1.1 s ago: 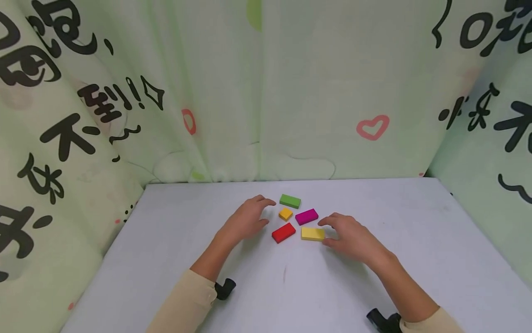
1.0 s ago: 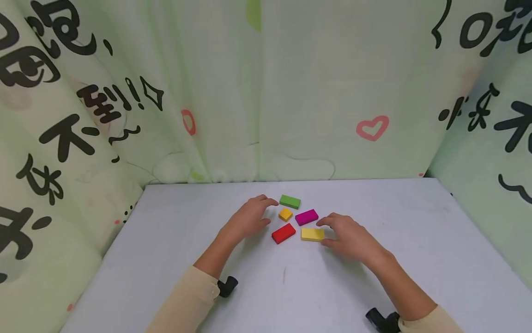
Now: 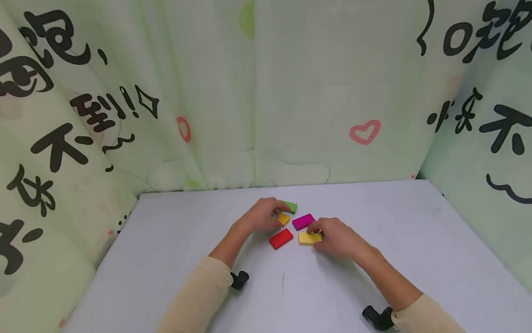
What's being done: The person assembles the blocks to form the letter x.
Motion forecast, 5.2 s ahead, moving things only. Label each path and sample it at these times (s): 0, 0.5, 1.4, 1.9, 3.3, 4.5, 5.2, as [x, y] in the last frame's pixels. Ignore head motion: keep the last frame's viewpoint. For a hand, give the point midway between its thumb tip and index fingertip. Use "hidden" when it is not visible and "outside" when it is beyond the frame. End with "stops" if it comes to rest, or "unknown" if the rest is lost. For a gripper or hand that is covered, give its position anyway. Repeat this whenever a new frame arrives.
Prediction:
small orange-yellow square block: [283, 219] [283, 220] [282, 217] [279, 218] [295, 257] stops
left hand: [293, 217] [293, 220] [292, 218] [290, 218] [303, 257] [301, 263] [297, 279]

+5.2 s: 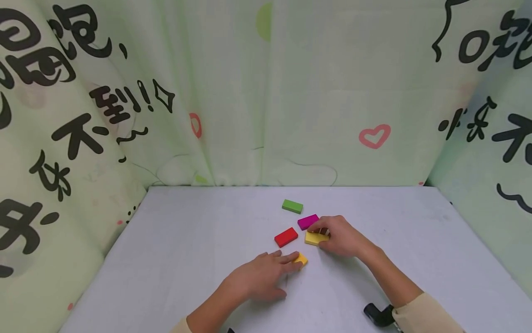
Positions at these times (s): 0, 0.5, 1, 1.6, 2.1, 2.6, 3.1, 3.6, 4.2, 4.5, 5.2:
long yellow block: [317, 239] [320, 244] [321, 254] [319, 269] [315, 272] [314, 272] stops
right hand: [319, 237] [322, 243] [324, 252] [322, 266] [320, 271] [319, 271] [318, 271] [317, 271] stops

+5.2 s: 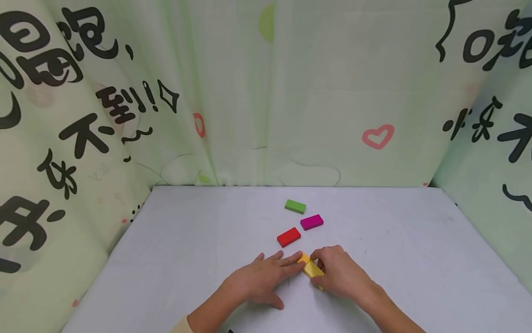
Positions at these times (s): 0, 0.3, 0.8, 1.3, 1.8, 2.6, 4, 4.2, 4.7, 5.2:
red block: [289, 238] [289, 238] [289, 238] [289, 238] [289, 238] [291, 237] [289, 238] [288, 241] [284, 248] [284, 259]
left hand: [302, 283] [302, 279] [295, 262] [289, 256] [291, 246] [302, 240] [298, 241] [297, 244] [295, 251] [294, 262]

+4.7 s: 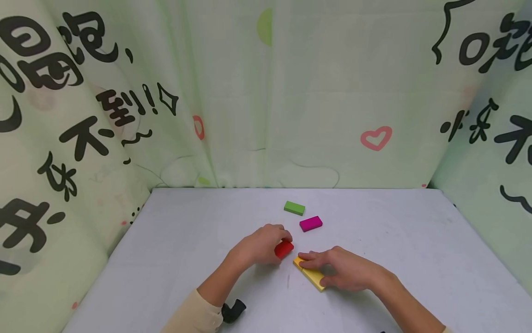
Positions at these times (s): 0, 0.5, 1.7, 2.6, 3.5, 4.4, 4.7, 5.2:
red block: [283, 250] [283, 260] [283, 276] [287, 276] stops
left hand: [294, 253] [293, 263] [291, 274] [294, 270] [297, 271] [296, 271] [293, 269] [295, 265]
right hand: [315, 270] [315, 270] [316, 271] [316, 271] [315, 271] [314, 273] [316, 272] [323, 260]

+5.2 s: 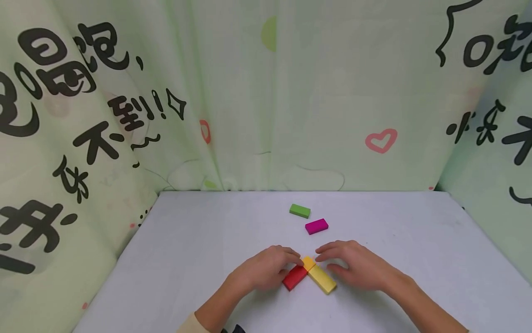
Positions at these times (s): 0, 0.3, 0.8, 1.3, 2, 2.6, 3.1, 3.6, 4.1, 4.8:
left hand: [301, 268] [306, 270] [308, 272] stops
right hand: [329, 262] [332, 255] [333, 245] [334, 239] [331, 227] [323, 225] [320, 226] [319, 226] [322, 224] [325, 230]

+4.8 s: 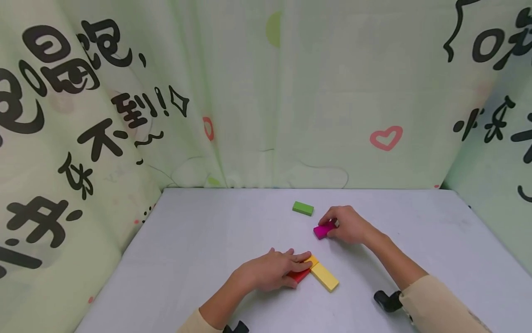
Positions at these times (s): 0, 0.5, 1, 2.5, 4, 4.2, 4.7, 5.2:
magenta block: [325, 230] [326, 236] [325, 242] [322, 252] stops
right hand: [328, 228] [329, 234] [329, 239] [325, 251] stops

